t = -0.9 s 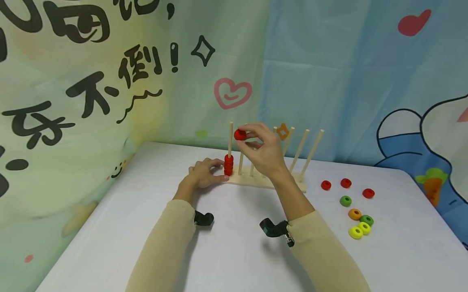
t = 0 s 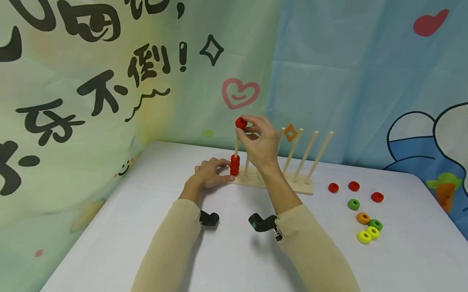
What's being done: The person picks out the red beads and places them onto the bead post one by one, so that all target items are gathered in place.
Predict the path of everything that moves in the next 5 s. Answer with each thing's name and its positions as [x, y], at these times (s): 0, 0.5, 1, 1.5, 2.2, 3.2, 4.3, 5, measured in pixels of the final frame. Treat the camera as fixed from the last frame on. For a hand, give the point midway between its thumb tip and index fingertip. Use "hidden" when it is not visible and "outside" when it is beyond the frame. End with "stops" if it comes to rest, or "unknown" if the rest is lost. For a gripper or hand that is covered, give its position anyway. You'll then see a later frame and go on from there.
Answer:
red ring bead: [241, 122] [239, 125] [235, 154] stops
right hand: [245, 125] [241, 123] [243, 129] [248, 142] [259, 166] [285, 178] [311, 176] [327, 175]

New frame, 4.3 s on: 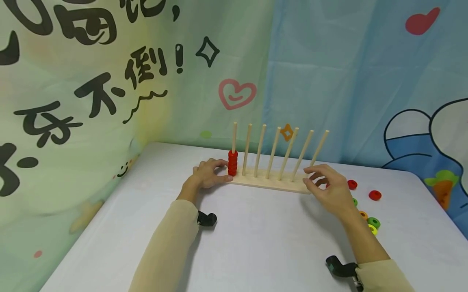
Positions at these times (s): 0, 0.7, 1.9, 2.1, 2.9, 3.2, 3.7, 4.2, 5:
red ring bead: [330, 186] [330, 186] [330, 186] [327, 191] [324, 191] [322, 193] [310, 188] [299, 185] [281, 174]
right hand: [308, 175] [324, 174] [327, 189] [327, 191] [323, 191] [318, 192] [309, 190] [299, 186] [282, 175]

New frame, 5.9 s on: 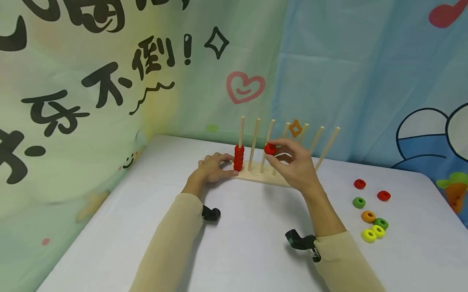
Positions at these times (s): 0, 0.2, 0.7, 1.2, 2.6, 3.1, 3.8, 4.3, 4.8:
red ring bead: [271, 149] [263, 146] [251, 142] [247, 125] [243, 117] [240, 145] stops
right hand: [272, 151] [265, 149] [256, 144] [251, 129] [246, 119] [246, 125] [275, 152] [294, 173] [319, 179]

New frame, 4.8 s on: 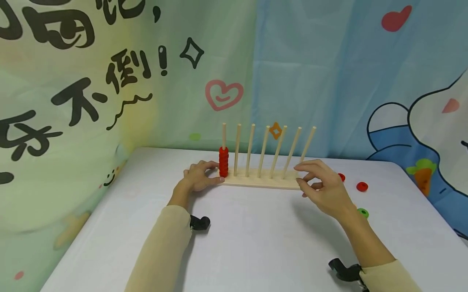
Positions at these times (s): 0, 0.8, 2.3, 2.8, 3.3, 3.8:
right hand: [300, 175] [328, 173] [355, 180] [358, 182] [359, 184] [358, 189]

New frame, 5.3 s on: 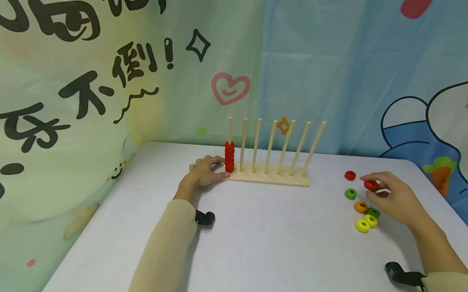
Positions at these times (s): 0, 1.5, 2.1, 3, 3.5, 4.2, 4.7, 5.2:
red ring bead: [371, 185] [335, 174] [319, 168] [296, 159] [281, 151] [263, 149] [253, 144] [243, 134]
right hand: [366, 185] [332, 174] [316, 169] [296, 162] [282, 154] [265, 152] [253, 147] [244, 137]

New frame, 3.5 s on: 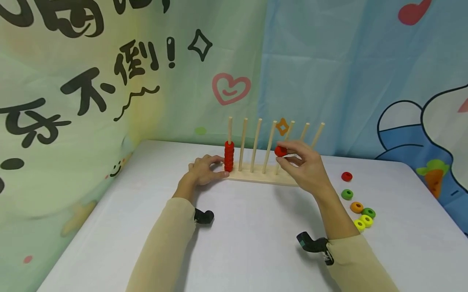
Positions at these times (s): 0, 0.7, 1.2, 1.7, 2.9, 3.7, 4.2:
red ring bead: [281, 151] [264, 149] [253, 144] [244, 133] [230, 117] [229, 138] [229, 138]
right hand: [282, 154] [265, 152] [254, 147] [245, 136] [231, 120] [228, 128] [238, 138]

